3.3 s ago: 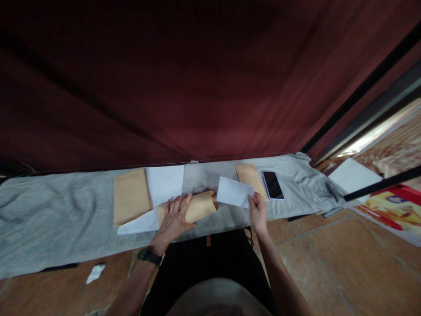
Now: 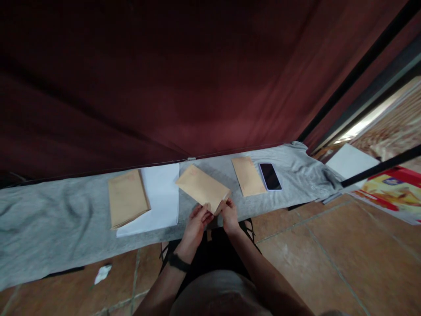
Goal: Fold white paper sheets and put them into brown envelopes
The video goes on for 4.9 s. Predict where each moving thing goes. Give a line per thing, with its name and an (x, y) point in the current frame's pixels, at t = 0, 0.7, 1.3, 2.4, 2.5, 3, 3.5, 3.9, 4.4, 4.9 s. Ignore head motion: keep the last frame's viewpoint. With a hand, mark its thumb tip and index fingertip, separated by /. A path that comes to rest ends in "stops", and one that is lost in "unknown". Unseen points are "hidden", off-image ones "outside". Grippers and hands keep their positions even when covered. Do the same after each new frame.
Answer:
left hand: (207, 206)/(206, 206) (212, 207)/(210, 203) (206, 205)/(201, 203) (214, 178)/(215, 168) (215, 180)/(216, 169) (217, 192)/(220, 181) (216, 202)/(222, 192) (218, 212)/(220, 198) (212, 219)/(215, 206) (208, 219)/(213, 209)

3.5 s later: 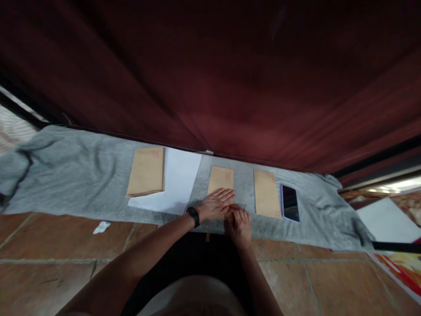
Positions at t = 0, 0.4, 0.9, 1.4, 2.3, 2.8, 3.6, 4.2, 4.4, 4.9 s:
left hand: (229, 209)/(238, 200) (227, 219)/(234, 205) (220, 223)/(226, 212) (216, 223)/(223, 214) (215, 220)/(222, 213) (215, 220)/(222, 213) (215, 217)/(221, 213) (214, 213)/(217, 210) stops
right hand: (231, 216)/(229, 211) (233, 216)/(229, 211) (232, 216)/(229, 211) (227, 214)/(222, 205) (222, 193)/(222, 181) (213, 191)/(208, 183) (226, 205)/(220, 198) (228, 213)/(224, 211) (218, 222)/(215, 211) (220, 226)/(218, 213)

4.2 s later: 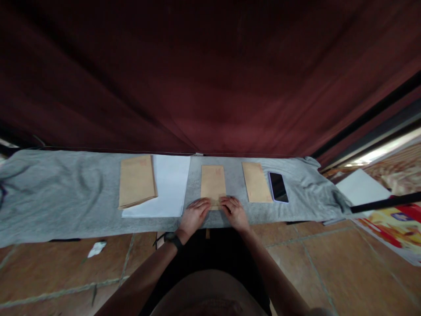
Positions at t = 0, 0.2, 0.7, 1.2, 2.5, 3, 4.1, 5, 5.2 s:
left hand: (209, 209)/(212, 206) (209, 208)/(212, 205) (207, 208)/(212, 205) (216, 222)/(220, 210) (214, 227)/(214, 208) (215, 224)/(214, 207) (217, 210)/(219, 198) (221, 181)/(220, 171) (221, 185)/(220, 175)
right hand: (223, 207)/(218, 205) (214, 217)/(210, 207) (216, 219)/(213, 208) (222, 219)/(220, 207) (219, 222)/(216, 209) (225, 220)/(222, 208) (220, 221)/(217, 209) stops

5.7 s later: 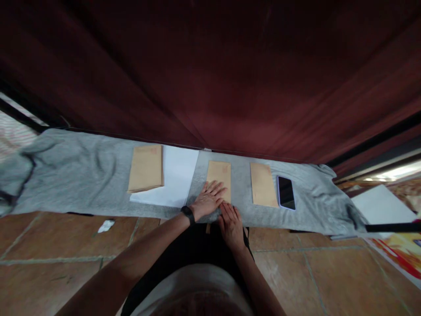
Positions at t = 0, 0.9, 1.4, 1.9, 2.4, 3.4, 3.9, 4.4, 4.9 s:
left hand: (221, 199)/(226, 191) (215, 216)/(222, 203) (211, 217)/(218, 204) (209, 214)/(213, 201) (209, 199)/(206, 185) (216, 206)/(225, 200) (208, 207)/(217, 203) (211, 208)/(217, 203) (224, 179)/(226, 170)
right hand: (221, 218)/(220, 204) (222, 218)/(221, 205) (227, 218)/(227, 205) (223, 217)/(222, 204) (221, 212)/(221, 202) (223, 201)/(221, 204) (224, 215)/(221, 203) stops

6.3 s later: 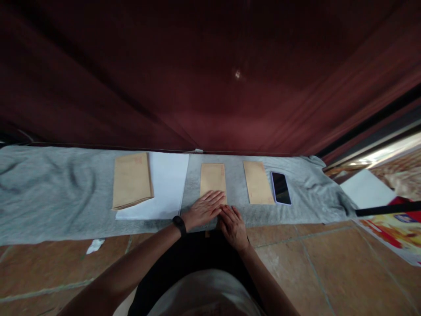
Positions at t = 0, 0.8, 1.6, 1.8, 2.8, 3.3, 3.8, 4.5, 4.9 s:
left hand: (221, 211)/(226, 200) (215, 229)/(219, 211) (215, 231)/(219, 212) (216, 232)/(218, 214) (214, 229)/(220, 213) (213, 226)/(219, 212) (214, 226)/(218, 212) (206, 219)/(208, 211) (204, 210)/(207, 204)
right hand: (223, 222)/(217, 211) (223, 207)/(218, 194) (217, 197)/(212, 187) (215, 214)/(206, 204) (209, 174)/(206, 167) (211, 196)/(209, 184) (216, 223)/(215, 205) (229, 216)/(227, 205) (224, 206)/(226, 203)

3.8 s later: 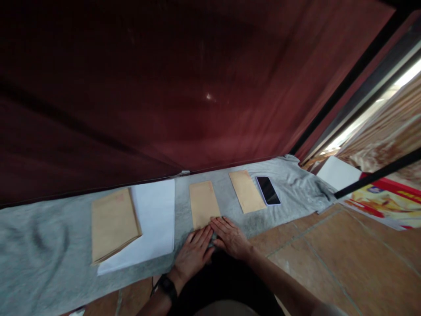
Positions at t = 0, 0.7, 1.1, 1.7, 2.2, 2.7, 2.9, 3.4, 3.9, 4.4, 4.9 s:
brown envelope: (205, 205) (206, 205) (206, 202) (231, 195) (250, 190) stops
left hand: (213, 249)/(214, 232) (203, 243)/(203, 233) (200, 234)/(202, 226) (199, 232)/(198, 217) (198, 234)/(203, 224) (198, 235)/(202, 227) (197, 237)/(202, 230) (198, 236)/(203, 228) (214, 223)/(217, 218) (212, 235)/(217, 231) (212, 236)/(217, 233)
right hand: (214, 244)/(209, 225) (226, 232)/(222, 221) (219, 224)/(220, 220) unknown

